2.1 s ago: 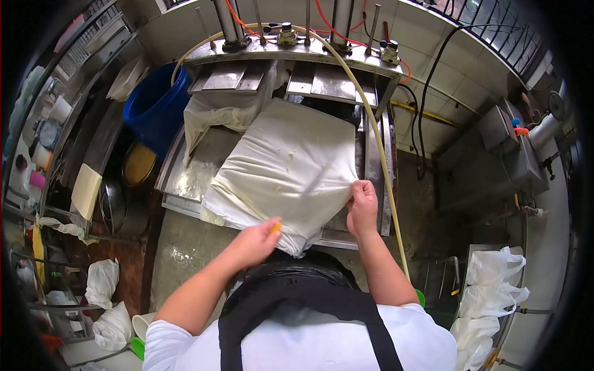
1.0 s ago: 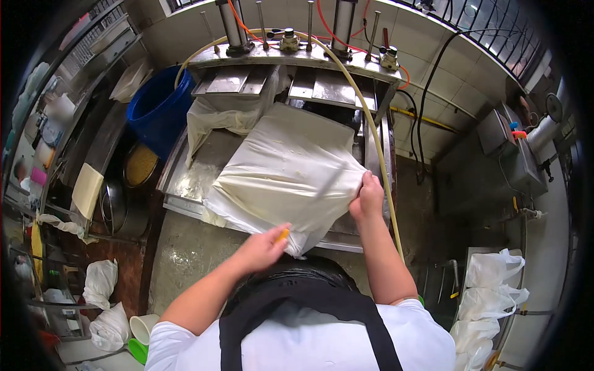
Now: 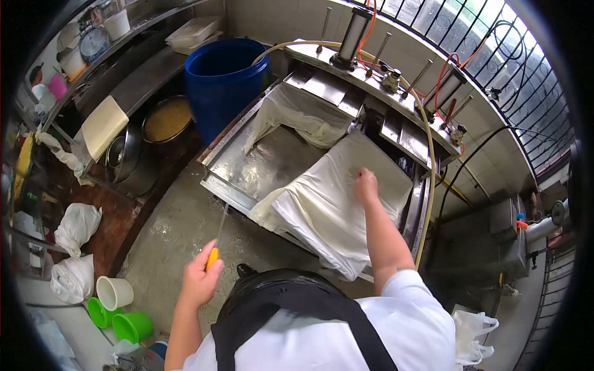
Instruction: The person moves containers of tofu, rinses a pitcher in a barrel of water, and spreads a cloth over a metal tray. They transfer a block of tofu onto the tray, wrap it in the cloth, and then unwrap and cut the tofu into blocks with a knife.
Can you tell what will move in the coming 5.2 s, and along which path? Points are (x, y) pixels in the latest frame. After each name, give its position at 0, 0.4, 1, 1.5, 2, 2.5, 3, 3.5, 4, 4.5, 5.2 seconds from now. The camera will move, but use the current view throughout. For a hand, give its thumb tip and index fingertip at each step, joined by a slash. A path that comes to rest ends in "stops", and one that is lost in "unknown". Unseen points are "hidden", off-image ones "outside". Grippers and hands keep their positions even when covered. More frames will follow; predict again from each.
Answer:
long knife with orange handle: (218, 239) (182, 206) (291, 177) (334, 162) (352, 104) (183, 195) (133, 159) (142, 131) (122, 112) (115, 109) (98, 114)
tray covered with white cloth: (340, 199) (340, 199) (348, 195) (376, 183) (370, 162) (358, 153) (265, 133) hidden hidden hidden hidden
left hand: (221, 263)/(216, 243) (186, 248)/(177, 236) (283, 198)/(277, 194) (321, 197)/(313, 191) (344, 139)/(337, 136) (192, 230)/(187, 235) (140, 194)/(135, 193) (127, 222)/(127, 228) (94, 167)/(98, 172) (95, 160)/(99, 160) (78, 154)/(76, 160)
right hand: (356, 175)/(356, 175) (359, 183)/(362, 183) (380, 224)/(380, 229) (402, 212)/(400, 215) (406, 169)/(410, 171) (300, 183)/(303, 175) (154, 175)/(157, 168) (142, 144)/(146, 141) (122, 117)/(124, 116) (114, 114)/(117, 113) (99, 115)/(98, 109)

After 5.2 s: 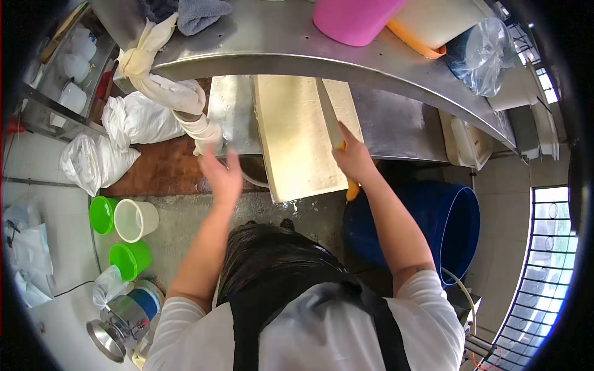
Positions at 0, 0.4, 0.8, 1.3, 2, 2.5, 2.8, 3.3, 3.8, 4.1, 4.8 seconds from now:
long knife with orange handle: (335, 134) (321, 100) (319, 96) (322, 128) (351, 253) (351, 123) (345, 98) (344, 110) (361, 208) (365, 259) (293, 99)
left hand: (235, 151)/(221, 150) (201, 79)/(167, 70) (198, 81)/(170, 70) (201, 76)/(167, 77) (202, 74)/(168, 72) (200, 77)/(170, 67) (198, 80)/(186, 69) (199, 78)/(177, 67) (200, 75)/(169, 76) (201, 73)/(165, 74) (199, 82)/(169, 81)
right hand: (338, 147)/(342, 121) (315, 85)/(312, 65) (311, 82)/(306, 67) (325, 131)/(319, 109) (362, 282)/(363, 257) (353, 131)/(355, 108) (337, 84)/(338, 73) (346, 112)/(340, 91) (365, 219)/(364, 194) (373, 284)/(378, 260) (290, 97)/(290, 72)

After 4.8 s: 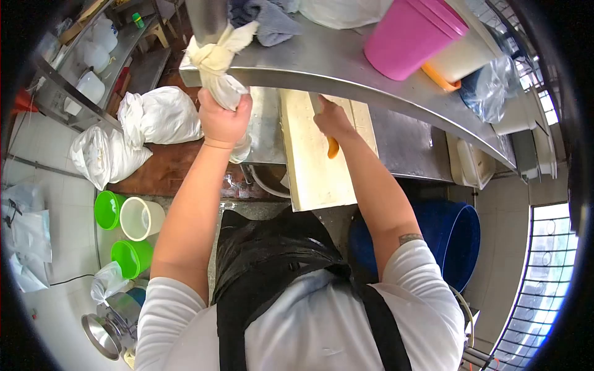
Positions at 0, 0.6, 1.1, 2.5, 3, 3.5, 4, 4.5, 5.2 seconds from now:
long knife with orange handle: (322, 116) (320, 152) (340, 269) (426, 173) (409, 195) (391, 199) (406, 224) (369, 183) (365, 183)
slab of tofu on a board: (328, 144) (328, 144) (328, 144) (338, 155) (351, 146) (349, 147) (347, 147) (353, 145) (352, 144)
left hand: (247, 90)/(218, 83) (249, 92)/(217, 79) (249, 141)/(222, 124) (375, 217)/(372, 214) (343, 201)/(336, 186) (303, 106)/(294, 105) (307, 131)/(288, 117) (305, 192)/(295, 190) (304, 185)/(296, 188)
right hand: (320, 113)/(320, 90) (323, 156)/(320, 134) (347, 300)/(352, 276) (417, 178)/(419, 172) (403, 217)/(407, 206) (384, 226)/(392, 211) (396, 243)/(408, 230) (372, 206)/(379, 179) (368, 207)/(373, 181)

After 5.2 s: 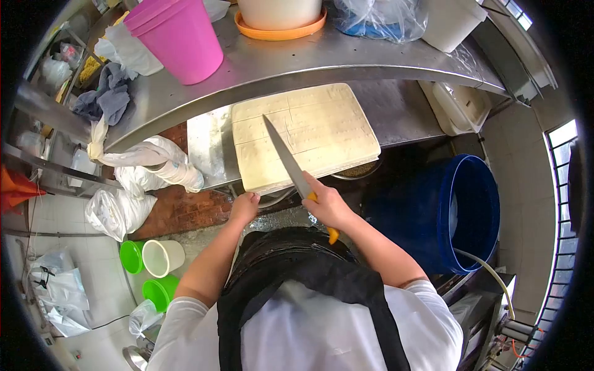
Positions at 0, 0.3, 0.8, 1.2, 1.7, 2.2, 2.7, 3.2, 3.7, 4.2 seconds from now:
long knife with orange handle: (297, 176) (289, 167) (290, 163) (294, 162) (318, 151) (315, 151) (315, 151) (314, 152) (315, 158) (304, 134)
right hand: (307, 200)/(308, 170) (294, 184)/(298, 155) (296, 178)/(298, 152) (299, 176)/(301, 149) (320, 164)/(323, 138) (319, 162)/(319, 136) (317, 163)/(320, 137) (318, 164)/(319, 138) (318, 170)/(319, 144) (304, 141)/(305, 117)

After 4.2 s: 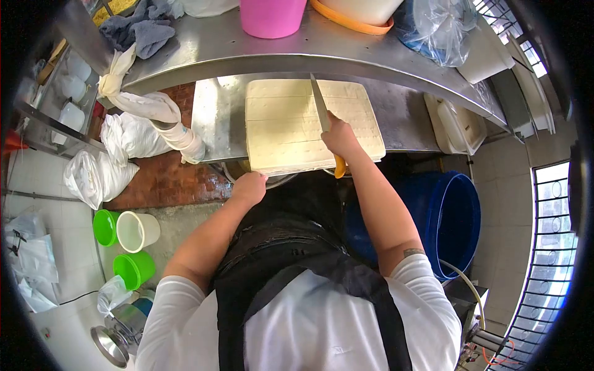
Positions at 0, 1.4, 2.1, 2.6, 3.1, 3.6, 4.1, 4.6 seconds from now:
long knife with orange handle: (326, 123) (328, 129) (341, 215) (334, 180) (298, 117) (296, 117) (304, 175) (322, 231)
right hand: (326, 130)/(328, 107) (327, 126)/(325, 120) (344, 232)/(346, 206) (337, 204)/(345, 175) (297, 117)/(300, 96) (296, 116)/(295, 97) (306, 181)/(306, 161) (328, 267)/(332, 238)

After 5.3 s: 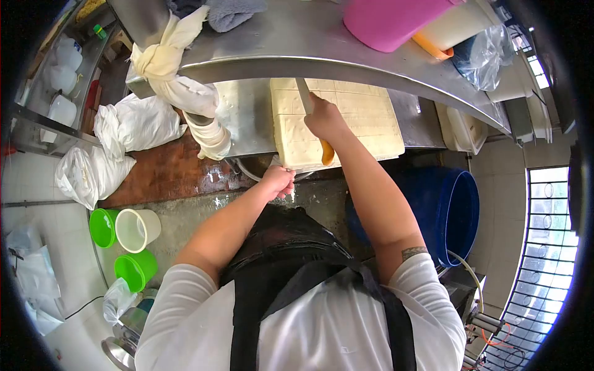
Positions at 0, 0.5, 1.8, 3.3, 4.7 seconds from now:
long knife with orange handle: (313, 116) (310, 115) (387, 198) (381, 116) (423, 190)
right hand: (312, 114)/(312, 92) (309, 114)/(305, 97) (389, 224)/(399, 198) (385, 116)/(380, 96) (427, 214)/(429, 190)

